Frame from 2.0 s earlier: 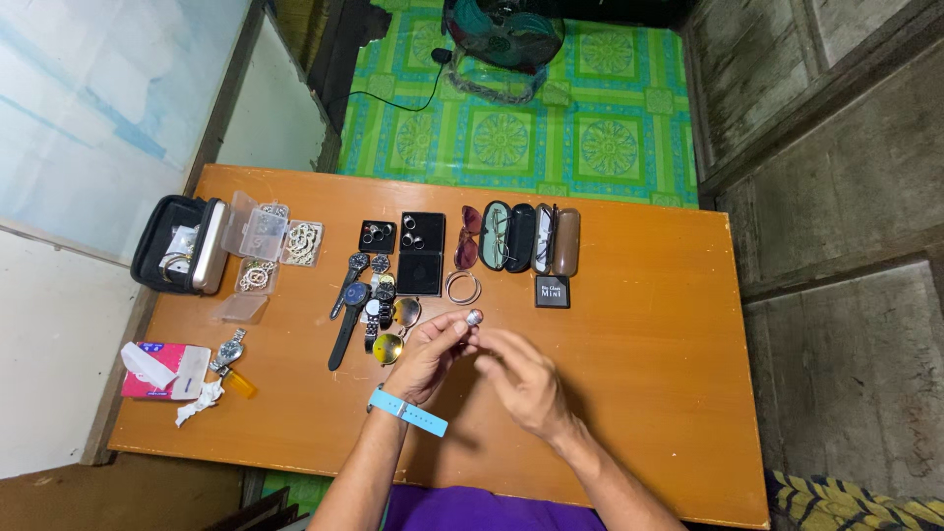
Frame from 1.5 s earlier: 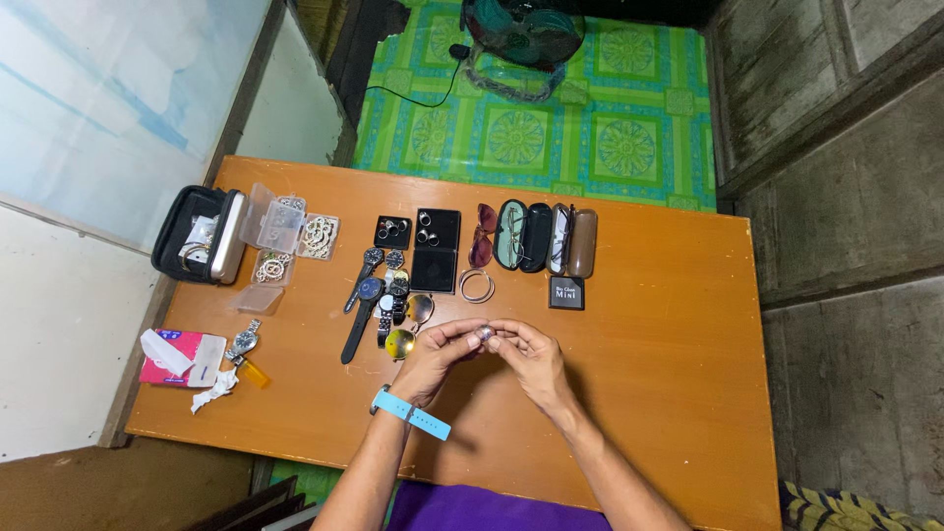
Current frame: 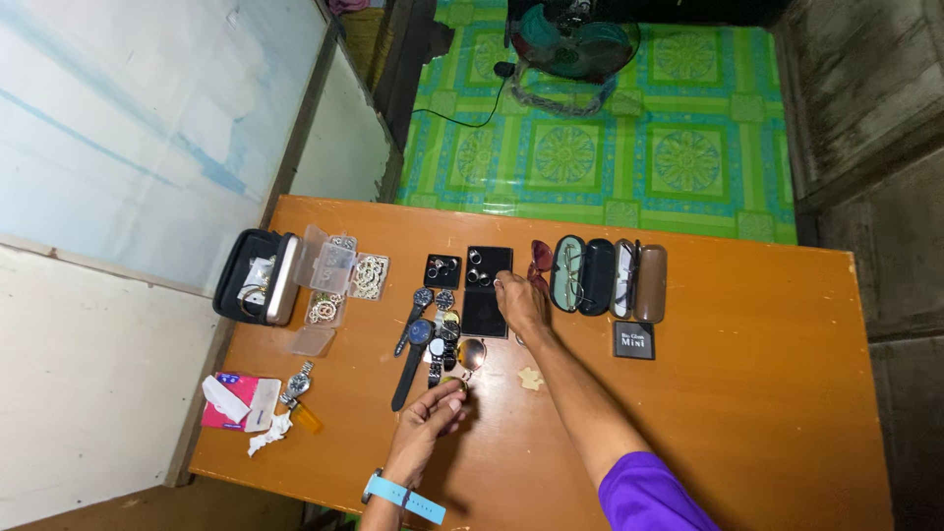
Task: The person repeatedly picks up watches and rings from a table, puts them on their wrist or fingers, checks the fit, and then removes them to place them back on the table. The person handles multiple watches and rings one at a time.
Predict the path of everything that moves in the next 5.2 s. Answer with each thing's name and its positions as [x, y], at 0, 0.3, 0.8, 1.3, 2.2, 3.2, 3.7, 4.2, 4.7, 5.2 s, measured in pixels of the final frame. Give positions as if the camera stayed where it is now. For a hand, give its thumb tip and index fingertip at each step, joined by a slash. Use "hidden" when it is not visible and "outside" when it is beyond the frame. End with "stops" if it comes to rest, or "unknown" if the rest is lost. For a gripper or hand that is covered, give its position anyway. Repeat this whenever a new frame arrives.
light blue strap watch: [401, 497] [397, 492] [439, 431] [482, 439] [502, 471] [494, 464] [497, 457] [513, 456] [507, 438] [582, 400]
left hand: [456, 401]/[459, 385] [451, 396]/[455, 381] [469, 336]/[476, 327] [525, 334]/[530, 324] [555, 366]/[549, 347] [547, 369]/[539, 356] [542, 363]/[531, 349] [522, 346]/[510, 335] [519, 335]/[529, 328] [525, 376]/[537, 360]
right hand: [500, 286]/[500, 281] [508, 293]/[494, 284] [518, 356]/[513, 342] [529, 467]/[509, 440] [531, 477]/[531, 471] [523, 490]/[515, 472] [528, 479]/[523, 466] [535, 472]/[534, 461] [555, 450]/[557, 443] [581, 420]/[581, 413]

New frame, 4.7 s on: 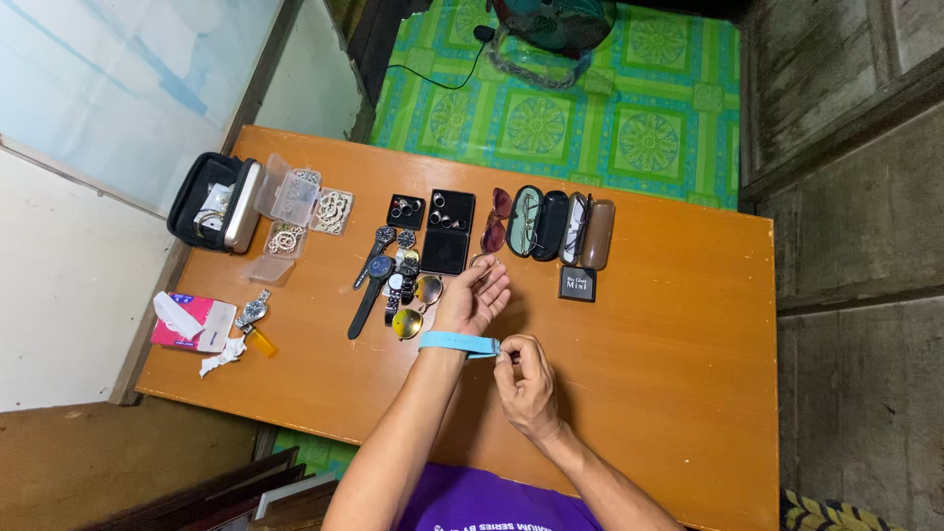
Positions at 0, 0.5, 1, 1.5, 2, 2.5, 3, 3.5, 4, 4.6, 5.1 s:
light blue strap watch: [460, 344] [531, 319] [508, 335] [501, 323] [501, 326] [467, 311] [456, 284] stops
left hand: [480, 263]/[490, 259] [482, 300]/[494, 289] [506, 353]/[512, 337] [494, 332]/[501, 317] [493, 337]/[495, 328] [462, 324]/[465, 317] [451, 295]/[450, 294] [450, 292]/[449, 291] [448, 296]/[443, 291] [445, 316]/[439, 305] [462, 324]/[458, 314]
right hand: [503, 356]/[505, 350] [529, 335]/[529, 330] [544, 309]/[539, 310] [528, 312]/[527, 297] [514, 326]/[508, 318] [475, 310]/[474, 300] [510, 326]/[509, 318] [534, 336]/[532, 329] [560, 330]/[560, 322] [599, 270]/[608, 271] [609, 259]/[610, 264]

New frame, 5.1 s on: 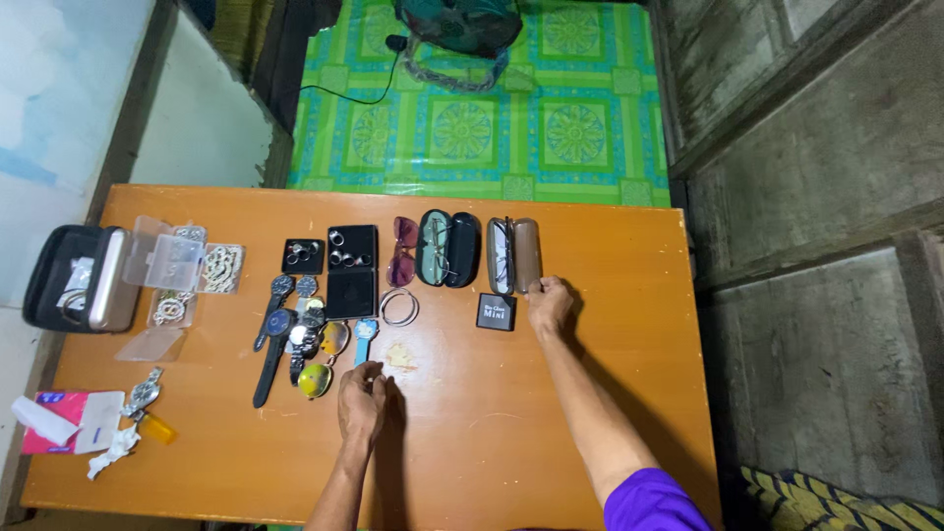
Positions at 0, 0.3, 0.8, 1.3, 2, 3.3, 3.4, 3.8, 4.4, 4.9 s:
brown glasses case with glasses: [515, 255] [554, 262] [565, 265] [573, 266] stops
black glasses case with green lining: [448, 248] [448, 248] [448, 248] [451, 251] [507, 258] [524, 262] stops
red-tinted sunglasses: [403, 251] [403, 251] [403, 251] [403, 251] [403, 251] [417, 244] [433, 244] [477, 249] [481, 255] [481, 255]
left hand: [382, 377]/[378, 365] [400, 370]/[391, 355] [411, 373]/[399, 348] [415, 385]/[408, 352] [414, 390]/[409, 357] [371, 395]/[370, 376] [371, 395]/[371, 376] [382, 388]/[385, 368] [371, 391]/[374, 373] [365, 397]/[365, 378]
right hand: [533, 280]/[535, 284] [571, 285]/[575, 288] [582, 289]/[583, 295] [470, 269]/[480, 272] [527, 274]/[536, 271] [399, 266]/[421, 259] [411, 266]/[435, 259] [453, 275]/[476, 274] [446, 281]/[439, 270] [427, 334]/[422, 330]

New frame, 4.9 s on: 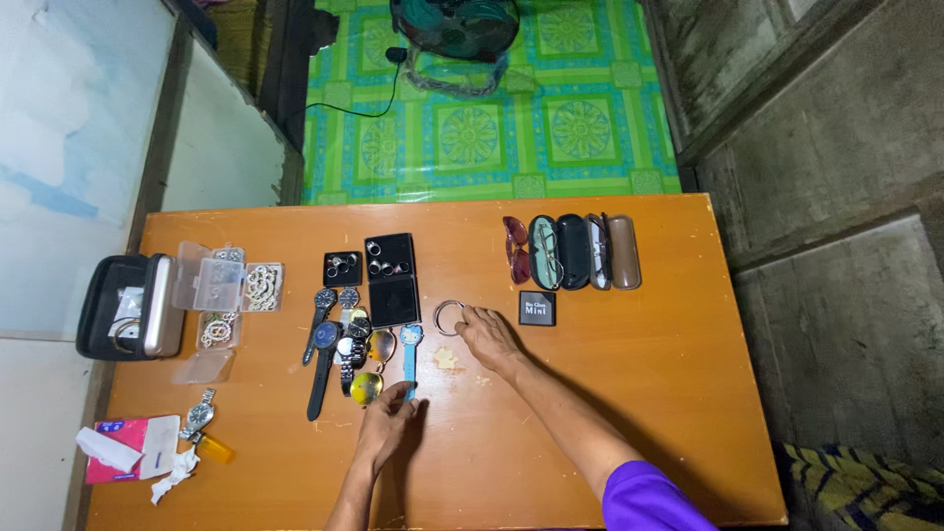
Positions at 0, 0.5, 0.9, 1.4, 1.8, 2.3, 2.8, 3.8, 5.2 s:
silver bangle: [451, 317] [507, 308] [534, 305] [530, 302] [548, 309] [567, 309] [556, 309] stops
small black Mini box: [537, 308] [537, 308] [537, 308] [530, 308] [542, 316] [559, 315] stops
left hand: [414, 401]/[410, 383] [436, 397]/[436, 378] [447, 398]/[445, 379] [438, 397]/[434, 379] [428, 392]/[425, 377] [423, 392]/[416, 377] [425, 390]/[421, 376] [395, 383]/[394, 375] [407, 287]/[409, 278]
right hand: [466, 334]/[461, 331] [513, 331]/[509, 327] [536, 325]/[535, 324] [534, 320]/[531, 318] [549, 328]/[548, 330] [565, 326]/[564, 327] [558, 327]/[553, 323] [502, 368]/[502, 334] [498, 367]/[499, 335]

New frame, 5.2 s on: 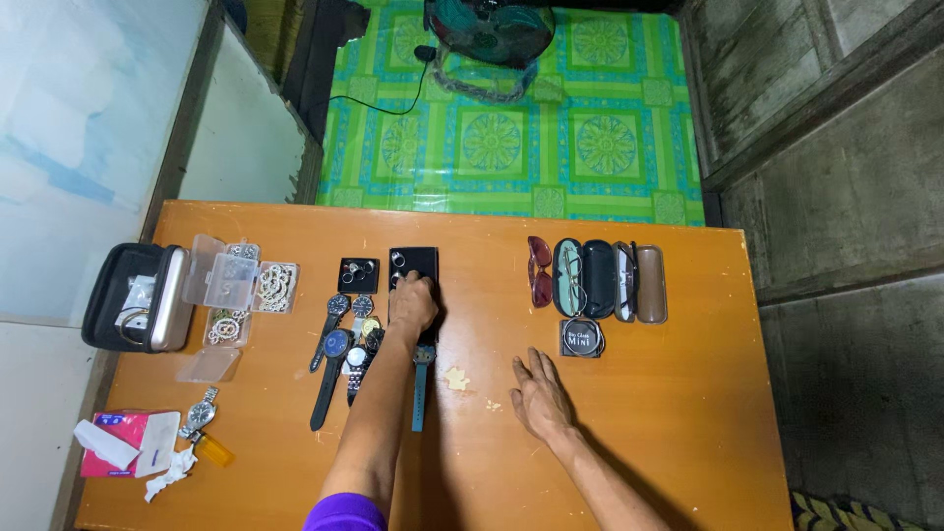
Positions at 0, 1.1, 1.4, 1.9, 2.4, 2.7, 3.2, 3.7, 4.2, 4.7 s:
silver ring with dark stone: hidden [478, 339] [476, 356] [485, 367] [487, 380] [472, 376] [487, 394] [486, 414] hidden hidden
left hand: [426, 300]/[429, 290] [467, 336]/[476, 338] [468, 354]/[478, 359] [480, 383]/[480, 353] [483, 393]/[486, 379] [463, 382]/[472, 371] [466, 391]/[480, 379] [466, 390]/[487, 387] [455, 382]/[460, 370] [381, 357]/[368, 343]
right hand: [516, 395]/[519, 360] [495, 345]/[488, 322] [492, 356]/[480, 339] [491, 360]/[484, 354] [491, 379]/[490, 371] [481, 401]/[492, 364] [435, 492]/[442, 391] [422, 502]/[421, 397] [460, 431]/[468, 372] [503, 424]/[484, 403]

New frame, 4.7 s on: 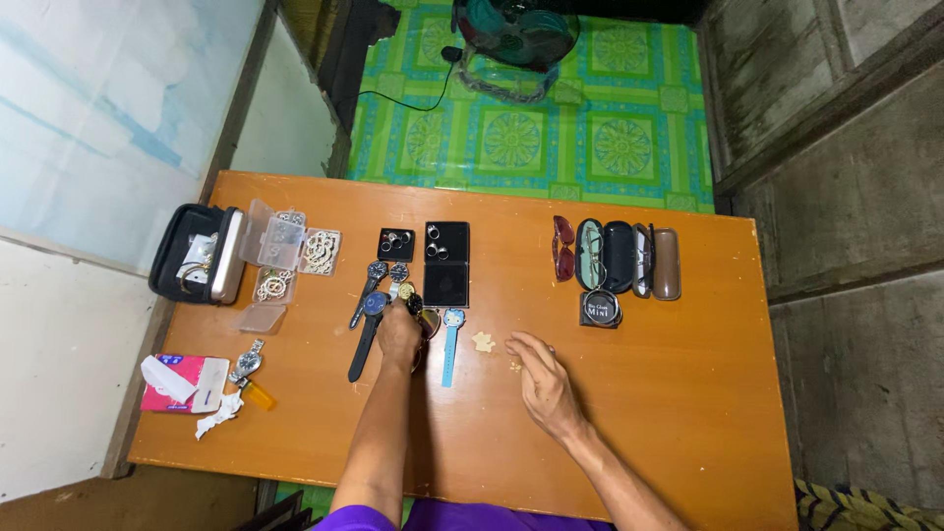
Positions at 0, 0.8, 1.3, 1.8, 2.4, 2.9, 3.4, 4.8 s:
black metal-band watch: [413, 304] [413, 309] [446, 311] [485, 320] [488, 337] [454, 390] [462, 380] [448, 380]
left hand: [411, 317]/[400, 304] [411, 321]/[405, 316] [447, 329]/[447, 328] [478, 343]/[481, 326] [483, 343]/[490, 321] [511, 341]/[511, 277] [513, 329]/[512, 279] [495, 287]/[500, 277]
right hand: [530, 364]/[513, 345] [522, 362]/[511, 350] [470, 335]/[470, 314] [480, 333]/[484, 305] [488, 352]/[493, 317] [460, 402]/[459, 359] [479, 388]/[481, 361] [477, 391]/[471, 378]

